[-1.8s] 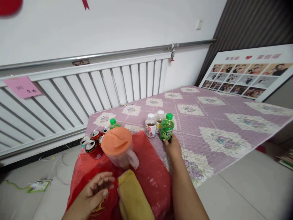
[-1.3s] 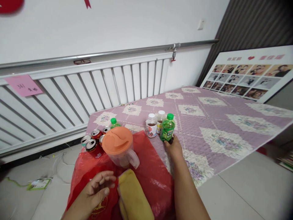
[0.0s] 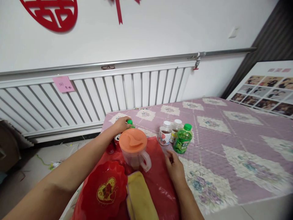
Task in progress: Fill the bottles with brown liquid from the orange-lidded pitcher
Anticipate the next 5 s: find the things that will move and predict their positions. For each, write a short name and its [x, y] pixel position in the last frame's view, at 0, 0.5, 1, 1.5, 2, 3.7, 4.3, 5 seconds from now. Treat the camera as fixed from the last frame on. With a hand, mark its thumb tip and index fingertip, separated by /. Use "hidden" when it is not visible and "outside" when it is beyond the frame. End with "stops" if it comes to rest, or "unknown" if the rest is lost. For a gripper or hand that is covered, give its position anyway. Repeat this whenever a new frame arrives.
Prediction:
green plastic bottle: [131, 126] [124, 119] [92, 161] [94, 183] [92, 182] [99, 172] [92, 175] [93, 174]
green bottle cap: [130, 122] [116, 107] [81, 141] [95, 163] [94, 165] [94, 163] [90, 165] [91, 164]
left hand: [130, 125]/[132, 121] [118, 111]/[118, 105] [86, 144]/[86, 136] [97, 168]/[99, 159] [98, 171]/[100, 162] [106, 179]/[107, 161] [99, 178]/[99, 165] [100, 179]/[99, 164]
right hand: [166, 155]/[166, 151] [163, 156]/[162, 152] [162, 157]/[163, 152] [170, 156]/[173, 150] [95, 169]/[101, 156] [90, 164]/[107, 151] [89, 167]/[99, 159] [90, 167]/[100, 155]

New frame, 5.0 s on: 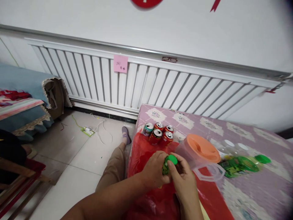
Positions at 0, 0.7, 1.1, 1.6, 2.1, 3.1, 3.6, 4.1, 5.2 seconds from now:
green bottle cap: [172, 159] [219, 191] [212, 201] [203, 199] stops
clear pitcher with orange lid: [198, 156] [198, 156] [198, 156] [198, 156] [198, 156] [197, 151] [222, 160] [225, 189] [213, 186]
right hand: [169, 161]/[172, 153] [216, 190]/[216, 183] [210, 201]/[209, 194] [200, 200]/[199, 195] [230, 189]/[224, 180] [222, 153]/[220, 162] [277, 163]/[277, 176] [279, 181]/[292, 204] [235, 164]/[263, 189]

